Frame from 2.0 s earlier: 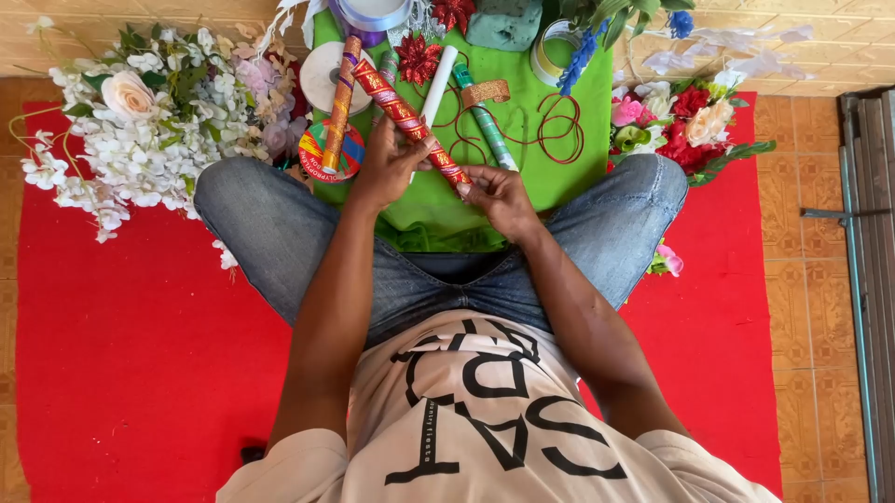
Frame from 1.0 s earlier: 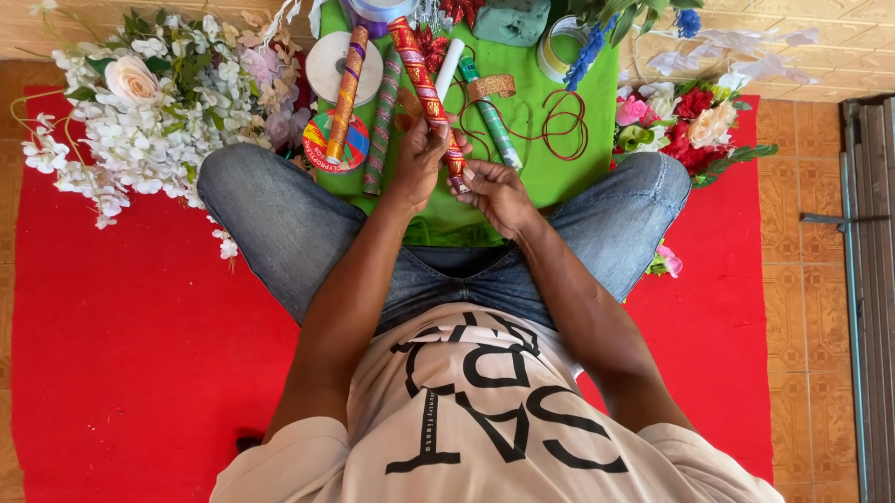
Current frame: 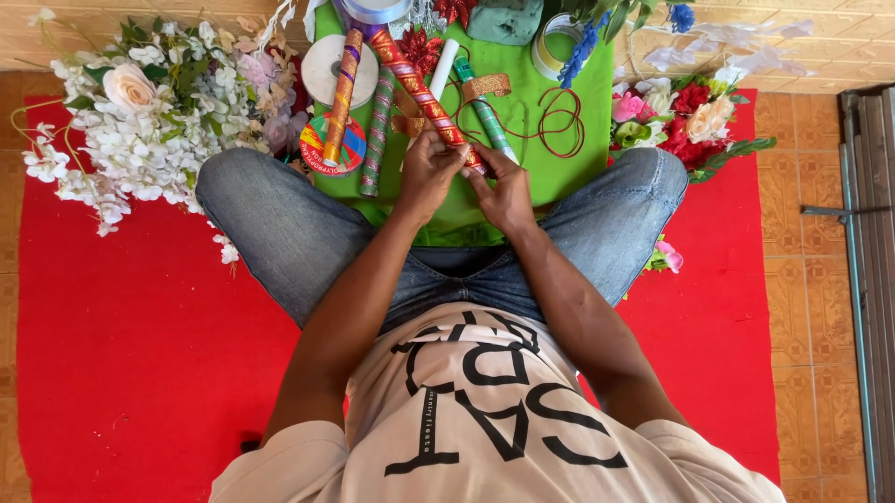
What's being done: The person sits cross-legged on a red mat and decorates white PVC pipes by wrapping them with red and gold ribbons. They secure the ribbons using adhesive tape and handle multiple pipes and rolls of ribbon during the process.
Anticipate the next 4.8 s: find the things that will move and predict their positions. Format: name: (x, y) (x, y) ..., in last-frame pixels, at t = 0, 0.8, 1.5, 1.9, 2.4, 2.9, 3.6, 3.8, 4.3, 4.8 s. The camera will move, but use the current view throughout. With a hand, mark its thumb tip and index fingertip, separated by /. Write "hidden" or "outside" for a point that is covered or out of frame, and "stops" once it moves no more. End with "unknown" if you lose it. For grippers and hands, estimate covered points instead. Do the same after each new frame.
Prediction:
pipe wrapped in red and gold ribbon: (427, 102) (412, 113) (415, 126) (416, 136) (463, 142) (472, 136) (459, 131) (403, 123) (407, 129) (399, 129)
left hand: (472, 147)/(457, 134) (465, 143)/(447, 122) (472, 151)/(466, 150) (476, 139)/(481, 124) (491, 148)/(490, 137) (496, 89)/(495, 76) (454, 75)/(455, 60) (398, 49)/(405, 44) (409, 61)/(414, 47) (399, 60)/(409, 45)
right hand: (463, 171)/(471, 144) (467, 164)/(476, 139) (489, 149)/(488, 143) (496, 146)/(495, 138) (500, 141)/(498, 129) (518, 133)/(499, 132) (487, 154)/(468, 151) (521, 135)/(503, 133) (508, 169)/(561, 83) (538, 131)/(552, 158)

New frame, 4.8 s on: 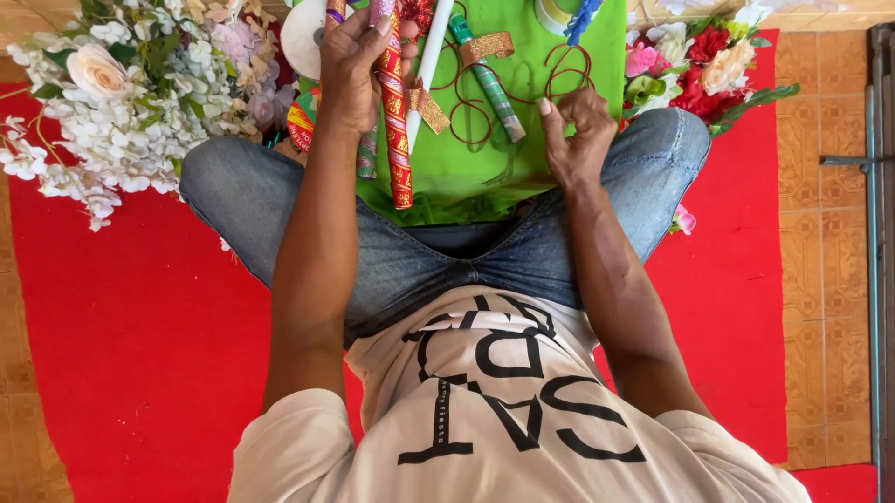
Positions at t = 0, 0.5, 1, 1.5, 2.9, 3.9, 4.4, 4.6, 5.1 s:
pipe wrapped in red and gold ribbon: (394, 106) (396, 112) (400, 119) (402, 129) (403, 132) (400, 131) (392, 128) (398, 132) (409, 146)
left hand: (389, 27)/(398, 7) (393, 31)/(400, 7) (410, 39)/(419, 30) (420, 60)/(428, 51) (417, 65)/(424, 61) (416, 64)/(423, 62) (409, 60)/(418, 54) (423, 57)/(430, 60) (443, 83)/(448, 86)
right hand: (549, 100)/(564, 130) (498, 112)/(506, 120) (422, 135)/(417, 135) (429, 136)/(417, 137) (423, 138)/(420, 149) (422, 135)/(419, 144) (403, 139)/(425, 132) (431, 141)/(454, 133) (461, 145)/(455, 147)

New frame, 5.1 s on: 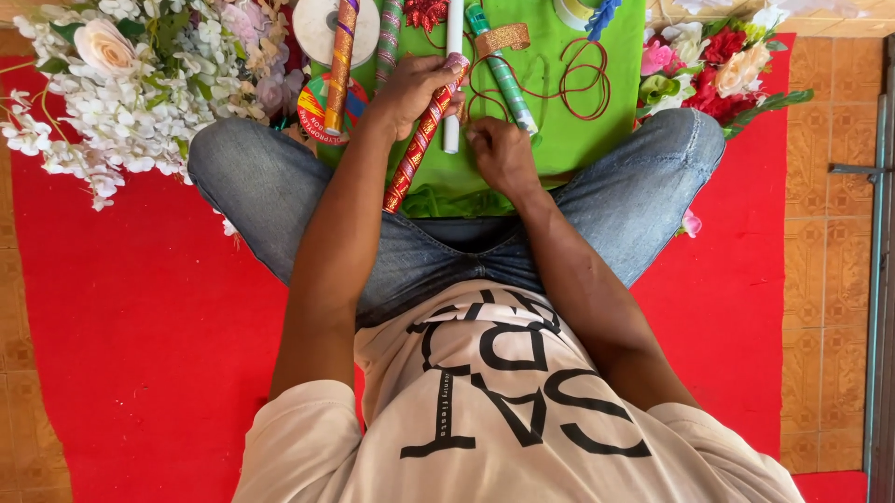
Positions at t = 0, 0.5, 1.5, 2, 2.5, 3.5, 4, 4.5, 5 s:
pipe wrapped in red and gold ribbon: (424, 134) (428, 138) (431, 137) (430, 138) (428, 137) (466, 125) (459, 94) (465, 90) (460, 97)
left hand: (462, 71)/(466, 74) (464, 71)/(469, 76) (460, 72)/(467, 73) (463, 74)/(468, 78) (460, 72)/(467, 74) (466, 64)/(463, 50) (449, 46)/(438, 35) (431, 40)/(440, 23) (420, 38)/(445, 26)
right hand: (476, 136)/(469, 138) (465, 132)/(468, 150) (463, 135)/(460, 148) (466, 137)/(465, 143) (496, 120)/(489, 127) (513, 102)/(507, 105) (498, 113)/(493, 121) (502, 112)/(497, 119) (493, 113)/(489, 121)

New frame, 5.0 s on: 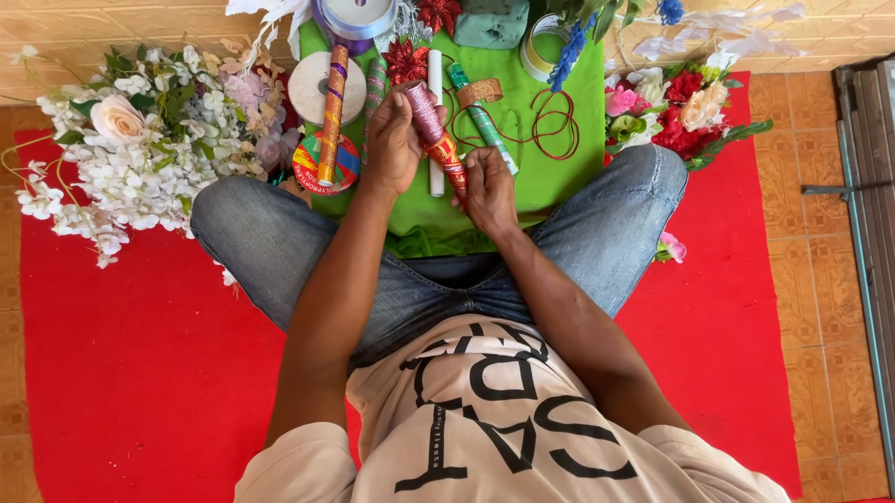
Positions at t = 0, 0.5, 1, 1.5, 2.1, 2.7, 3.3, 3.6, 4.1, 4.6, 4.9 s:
pipe wrapped in red and gold ribbon: (441, 145) (443, 155) (444, 157) (446, 157) (453, 150) (447, 147) (448, 142) (452, 140) (459, 137) (457, 154) (453, 150)
left hand: (400, 97)/(422, 86) (404, 99)/(430, 86) (407, 99)/(434, 83) (406, 102)/(446, 106) (456, 172)/(447, 156) (451, 142)/(445, 140) (435, 126)/(419, 128) (439, 128)/(421, 114) (459, 154)/(462, 129) (456, 133)/(462, 129) (450, 127)/(452, 121)
right hand: (471, 158)/(469, 165) (468, 161)/(463, 165) (466, 164)/(460, 168) (471, 160)/(465, 165) (480, 157)/(472, 160) (481, 157)/(472, 160) (479, 157)/(475, 164) (481, 156)/(478, 162) (491, 156)/(482, 159) (481, 162)/(473, 163) (479, 162)/(470, 162)

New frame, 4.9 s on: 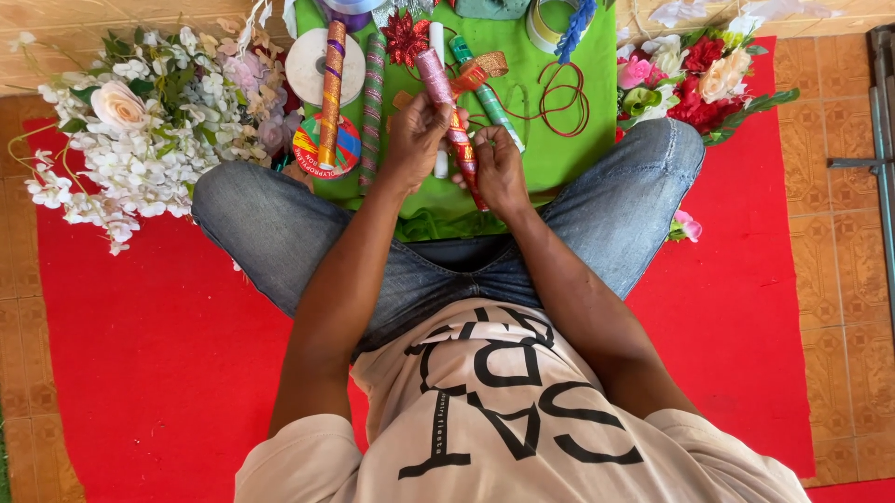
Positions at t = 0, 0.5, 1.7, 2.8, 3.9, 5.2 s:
pipe wrapped in red and gold ribbon: (454, 129) (447, 122) (447, 114) (437, 121) (439, 129) (435, 139)
left hand: (451, 104)/(453, 98) (439, 99)/(448, 92) (436, 98)/(448, 86) (425, 96)/(431, 91) (392, 83)/(427, 81) (388, 81)/(422, 76)
right hand: (481, 140)/(473, 140) (474, 137)/(473, 145) (484, 134)/(480, 141) (476, 140)/(475, 147) (465, 155)/(453, 162) (461, 157)/(451, 163)

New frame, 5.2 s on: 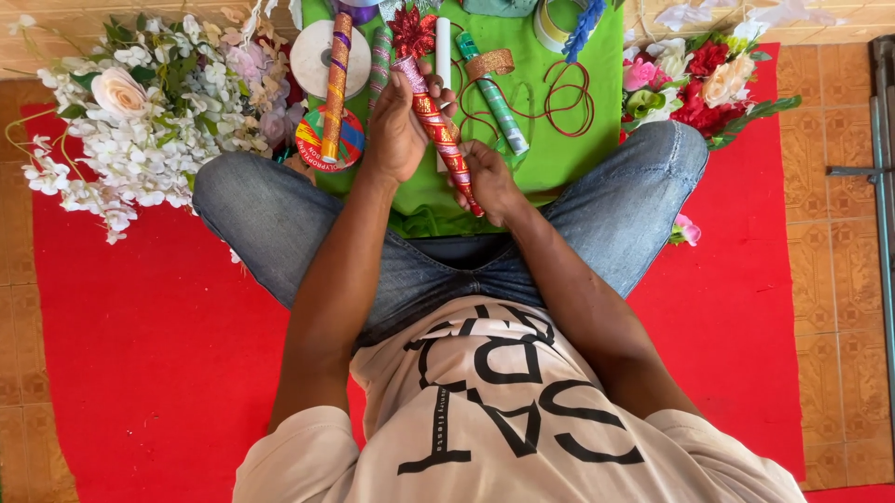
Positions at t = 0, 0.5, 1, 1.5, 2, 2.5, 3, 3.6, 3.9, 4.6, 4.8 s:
pipe wrapped in red and gold ribbon: (441, 136) (446, 150) (437, 101) (453, 107) (469, 112) (469, 100) (475, 111) (463, 118) (465, 118) (454, 116) (453, 116)
left hand: (396, 75)/(430, 71) (409, 106)/(422, 99) (383, 81)/(385, 64) (460, 137)/(464, 108) (475, 155)/(482, 126) (466, 153)/(483, 154) (466, 161)/(446, 129) (465, 179)/(454, 148) (465, 177)/(462, 153) (455, 159)/(457, 144) (454, 158)/(456, 144)
right hand: (465, 155)/(455, 161) (456, 167)/(441, 171) (532, 103)/(526, 110) (513, 114)/(505, 118) (508, 109)/(499, 112) (483, 115)/(477, 122) (484, 125)/(480, 134) (464, 139)/(462, 141) (474, 136)/(470, 138) (457, 170)/(452, 168) (454, 173)/(449, 167)

